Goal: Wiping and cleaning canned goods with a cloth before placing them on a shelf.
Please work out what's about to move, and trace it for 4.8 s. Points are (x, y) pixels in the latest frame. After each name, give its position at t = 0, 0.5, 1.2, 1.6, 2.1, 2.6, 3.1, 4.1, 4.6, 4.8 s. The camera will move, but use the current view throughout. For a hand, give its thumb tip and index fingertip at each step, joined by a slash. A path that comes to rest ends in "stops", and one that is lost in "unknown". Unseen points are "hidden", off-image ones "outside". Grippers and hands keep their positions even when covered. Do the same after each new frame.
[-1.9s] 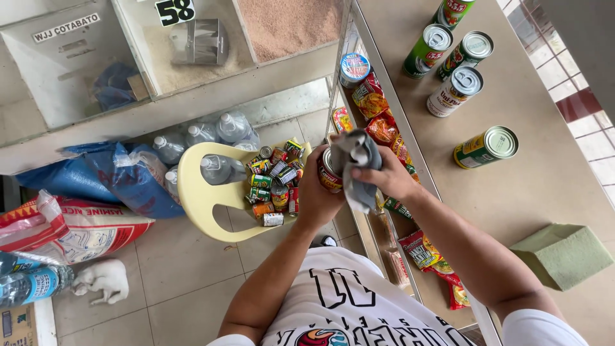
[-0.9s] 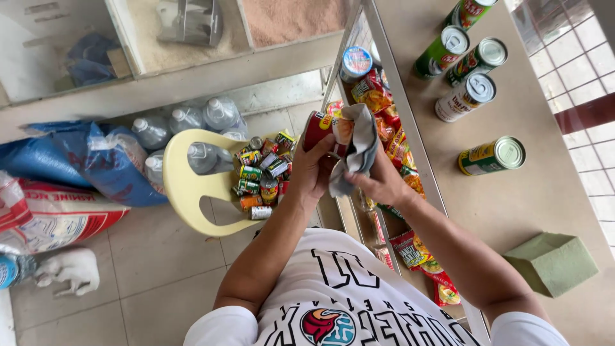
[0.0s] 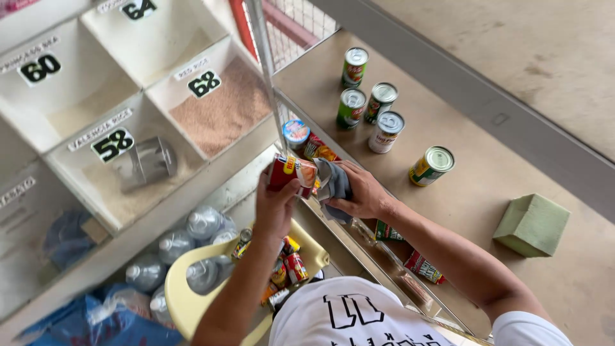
red and orange can: (292, 176) outside outside outside outside hidden hidden hidden hidden hidden
grey cloth: (332, 188) (341, 186) (340, 184) (338, 183) (341, 179) (334, 173) (328, 170) (254, 199) (332, 197) (351, 214)
green and yellow Mega sardine can: (430, 166) (430, 166) (430, 166) (430, 166) (430, 166) (430, 166) (430, 166) (391, 179) (347, 215) (342, 205)
left hand: (299, 181)/(279, 166) outside outside outside outside (417, 134)/(425, 97) (361, 232)/(334, 176) (278, 227)/(258, 205) (314, 230)/(330, 191) (322, 232)/(342, 202)
right hand: (325, 203)/(327, 173) (335, 194)/(334, 176) (335, 190)/(333, 179) (331, 190)/(331, 177) (335, 185)/(335, 174) (325, 178)/(332, 166) (323, 179)/(323, 166) (385, 173)/(386, 155) (341, 180)/(317, 194) (330, 216)/(315, 182)

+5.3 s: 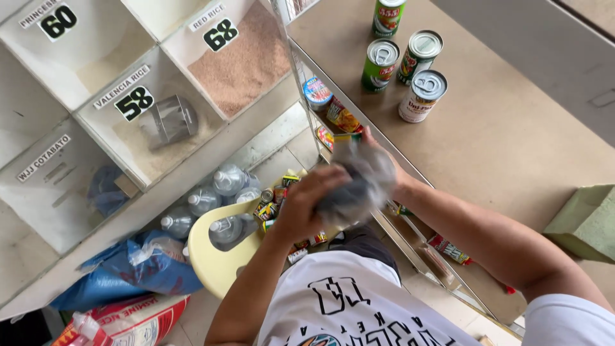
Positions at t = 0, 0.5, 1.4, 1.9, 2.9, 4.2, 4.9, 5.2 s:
grey cloth: (356, 185) (362, 178) (318, 138) (337, 159) (328, 159) (317, 176) (339, 197) (334, 193)
green and yellow Mega sardine can: (346, 142) (355, 135) (358, 166) (360, 169) (363, 176) (358, 180) (366, 162) (363, 180)
left hand: (331, 202)/(349, 178) (338, 199)/(363, 174) (302, 163)/(328, 147) (311, 177)/(339, 158) (313, 185)/(335, 163) (313, 202)/(335, 189) (329, 220)/(354, 210) (323, 224)/(341, 204)
right hand: (376, 119)/(343, 144) (371, 121)/(335, 145) (366, 131)/(338, 150) (370, 125)/(342, 149) (370, 135)/(338, 155) (354, 182)/(335, 157) (358, 173)/(347, 164) (366, 156)/(335, 167)

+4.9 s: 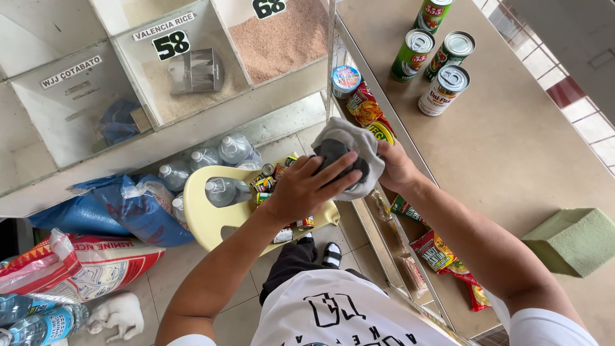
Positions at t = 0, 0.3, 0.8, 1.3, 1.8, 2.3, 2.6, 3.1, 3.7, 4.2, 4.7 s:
grey cloth: (347, 158) (343, 153) (345, 154) (355, 162) (342, 148) (323, 142) (341, 147) (325, 138) (350, 158) (322, 138) (354, 156)
green and yellow Mega sardine can: (380, 136) (372, 151) (371, 159) (370, 167) (368, 174) (361, 158) (367, 160) (362, 157) (362, 157) (362, 157) hidden
left hand: (332, 178)/(359, 171) (325, 181)/(347, 165) (325, 176)/(347, 160) (342, 183)/(365, 178) (323, 172)/(350, 160) (317, 165)/(341, 150) (325, 172)/(349, 159) (314, 163)/(341, 146) (336, 174)/(360, 165) (314, 159)/(335, 140) (331, 178)/(360, 170)
right hand: (369, 145)/(361, 136) (381, 129)/(349, 135) (369, 135)/(350, 159) (369, 122)/(345, 148) (367, 137)/(341, 137) (376, 133)/(352, 151) (373, 138)/(342, 135) (378, 133)/(353, 151) (375, 133)/(345, 151) (379, 132)/(347, 155) (371, 139)/(355, 138)

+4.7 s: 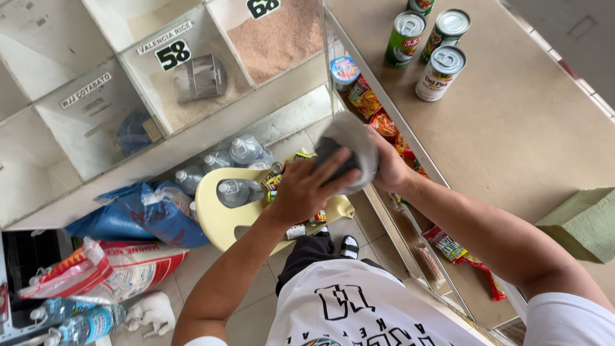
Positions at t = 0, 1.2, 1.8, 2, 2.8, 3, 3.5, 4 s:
grey cloth: (347, 151) (328, 143) (330, 158) (309, 146) (313, 139) (340, 164) (329, 153) (298, 142)
green and yellow Mega sardine can: hidden (359, 147) (360, 149) (350, 148) (351, 154) (352, 151) (355, 145) (344, 148)
left hand: (326, 175)/(354, 165) (315, 168)/(339, 156) (317, 181)/(342, 168) (308, 168)/(328, 151) (311, 168)/(332, 153) (326, 187)/(350, 181) (324, 176)/(342, 164) (302, 166)/(317, 148)
right hand: (365, 131)/(350, 132) (361, 123)/(341, 135) (359, 134)/(346, 132) (359, 131)/(343, 131) (355, 137)/(339, 141) (348, 147)/(341, 140) (364, 130)/(345, 135) (354, 139)/(342, 133)

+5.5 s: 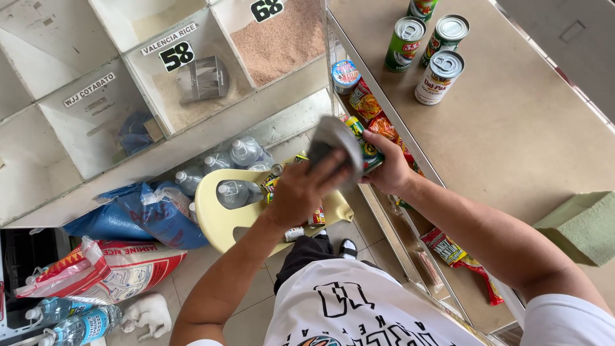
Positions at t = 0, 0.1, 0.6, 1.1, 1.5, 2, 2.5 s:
grey cloth: (335, 151) (309, 141) (309, 140) (339, 161) (345, 141) (362, 130) (343, 106)
green and yellow Mega sardine can: (364, 145) (359, 145) (353, 152) (369, 162) (373, 147) (393, 125) (383, 130)
left hand: (326, 177)/(350, 169) (310, 164)/(333, 149) (298, 166)/(324, 151) (324, 183)/(348, 177) (330, 166)/(353, 157) (344, 148)/(369, 136) (334, 133)/(357, 118)
right hand: (365, 131)/(348, 144) (370, 130)/(346, 143) (359, 145)/(341, 145) (362, 135)/(343, 145) (369, 122)/(346, 133) (401, 115)/(375, 125) (396, 116)/(370, 130)

